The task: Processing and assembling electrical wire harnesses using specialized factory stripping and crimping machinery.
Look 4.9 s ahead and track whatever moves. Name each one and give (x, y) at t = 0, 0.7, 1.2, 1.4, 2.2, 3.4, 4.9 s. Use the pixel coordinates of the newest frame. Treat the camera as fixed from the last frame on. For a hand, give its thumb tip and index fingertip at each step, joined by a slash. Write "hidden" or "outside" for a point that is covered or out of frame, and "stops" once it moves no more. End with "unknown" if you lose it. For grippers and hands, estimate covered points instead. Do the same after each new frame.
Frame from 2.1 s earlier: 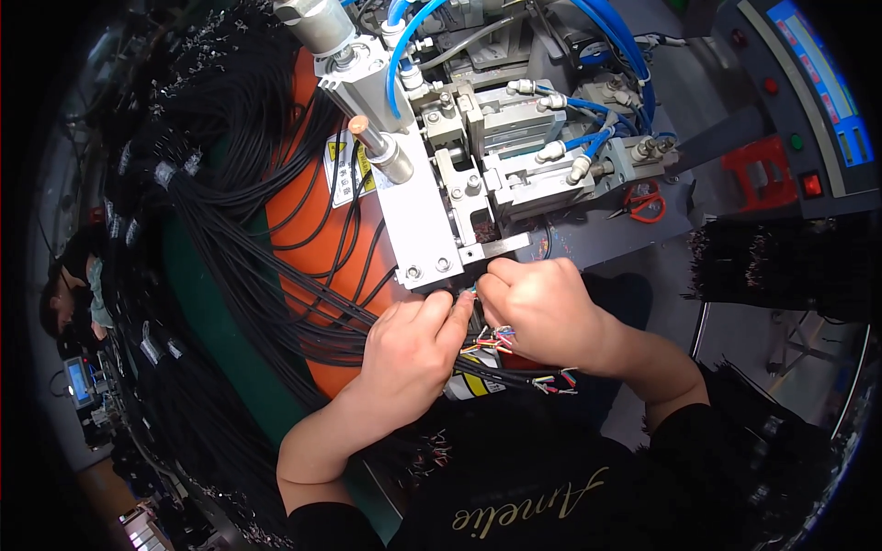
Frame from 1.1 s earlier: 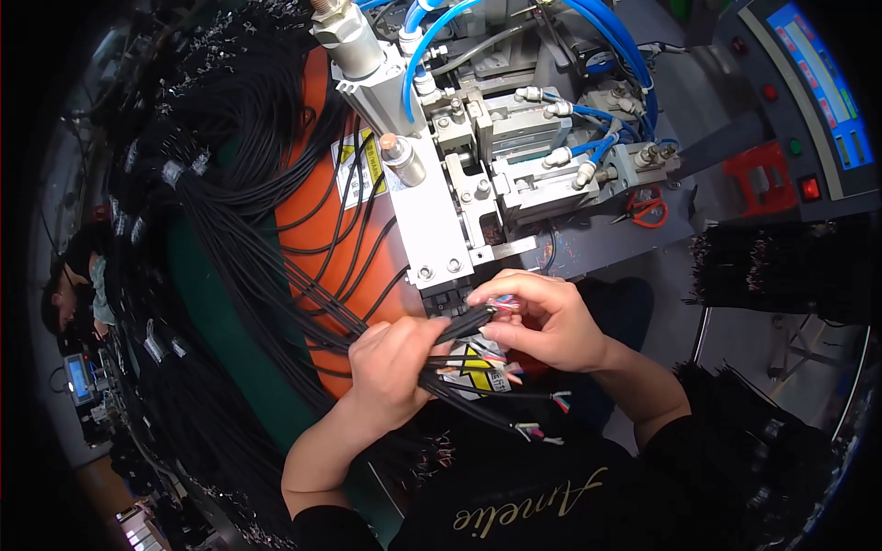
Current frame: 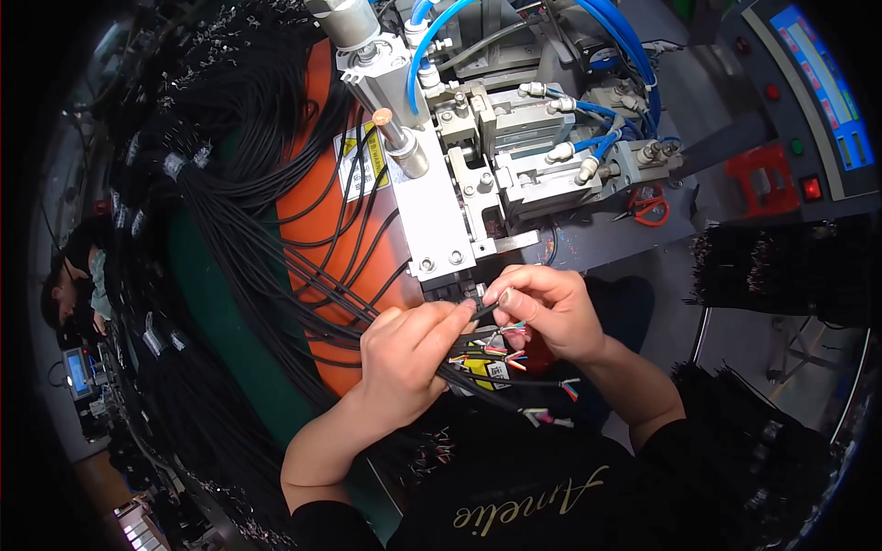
left hand: (453, 344)/(466, 303) (468, 331)/(462, 314) (460, 339)/(464, 313) (465, 341)/(466, 319) (448, 341)/(460, 295) (453, 339)/(475, 296) (467, 342)/(470, 309)
right hand: (502, 300)/(483, 296) (482, 318)/(471, 292) (495, 300)/(476, 299) (491, 303)/(480, 297) (495, 300)/(505, 300) (497, 294)/(503, 291) (488, 300)/(469, 290)

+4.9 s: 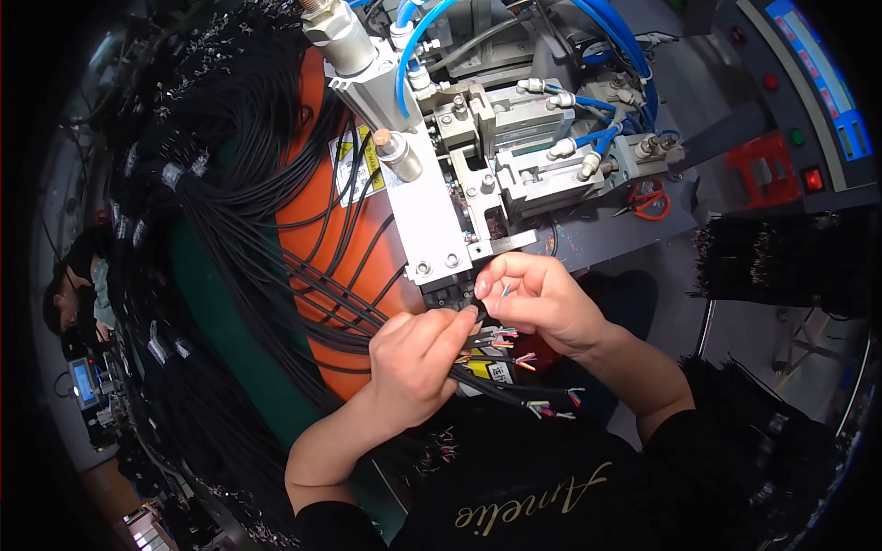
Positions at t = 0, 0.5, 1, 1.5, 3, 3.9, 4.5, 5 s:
left hand: (469, 343)/(470, 311) (469, 341)/(461, 320) (462, 346)/(460, 320) (463, 356)/(463, 333) (457, 336)/(477, 295) (455, 335)/(459, 306) (478, 337)/(463, 314) (465, 333)/(462, 316)
right hand: (488, 301)/(469, 291) (498, 301)/(478, 285) (496, 298)/(472, 298) (487, 311)/(478, 307) (491, 294)/(494, 285) (488, 308)/(472, 291) stops

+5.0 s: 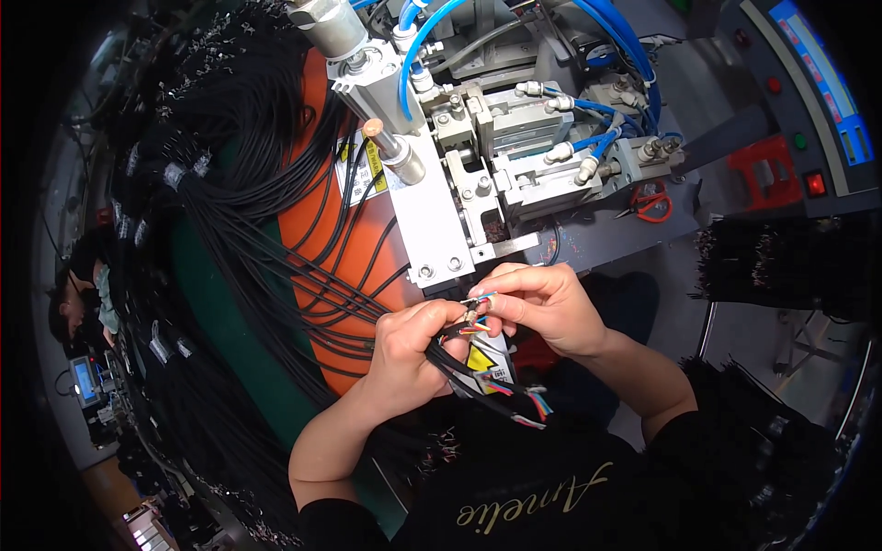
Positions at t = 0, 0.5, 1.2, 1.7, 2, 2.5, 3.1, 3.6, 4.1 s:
left hand: (466, 335)/(463, 318) (465, 346)/(470, 320) (460, 340)/(481, 297) (427, 342)/(443, 302) (437, 342)/(448, 303) (463, 329)/(467, 299) (457, 336)/(475, 299) (474, 335)/(469, 314) (472, 323)/(464, 316)
right hand: (490, 307)/(469, 296) (493, 306)/(496, 299) (497, 301)/(500, 294) (497, 294)/(496, 285) (485, 325)/(478, 310) (494, 298)/(486, 293) (497, 293)/(489, 297) (495, 307)/(481, 298) (494, 303)/(473, 286)

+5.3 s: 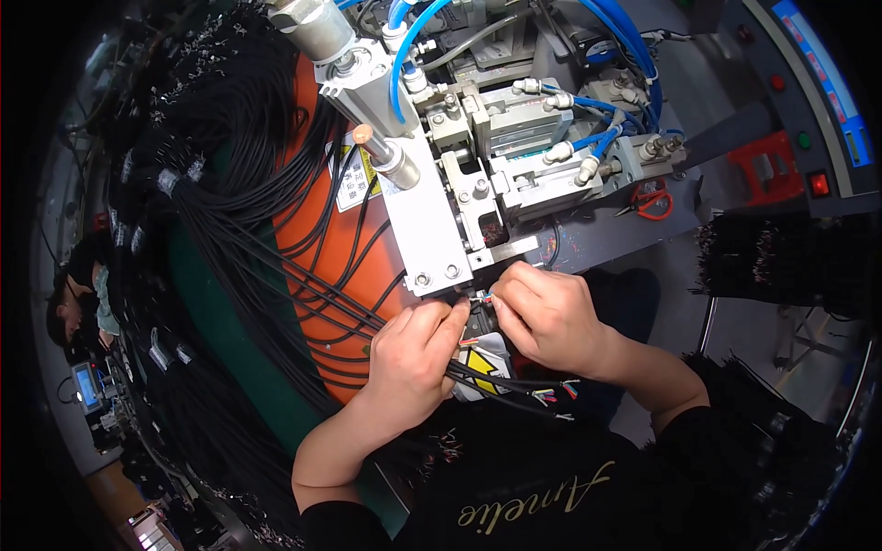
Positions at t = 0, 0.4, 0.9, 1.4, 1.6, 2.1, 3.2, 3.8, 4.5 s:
left hand: (445, 355)/(466, 301) (444, 353)/(467, 300) (459, 340)/(479, 298) (460, 342)/(477, 301) (462, 341)/(477, 299) (449, 339)/(467, 298) (463, 331)/(465, 313) (463, 323)/(459, 318) (451, 332)/(464, 301)
right hand: (498, 301)/(500, 296) (497, 299)/(499, 296) (499, 297)/(501, 291) (493, 298)/(496, 292) (496, 298)/(498, 291) (493, 293)/(494, 283) (490, 308)/(474, 290) (492, 309)/(471, 290) (493, 299)/(499, 295)

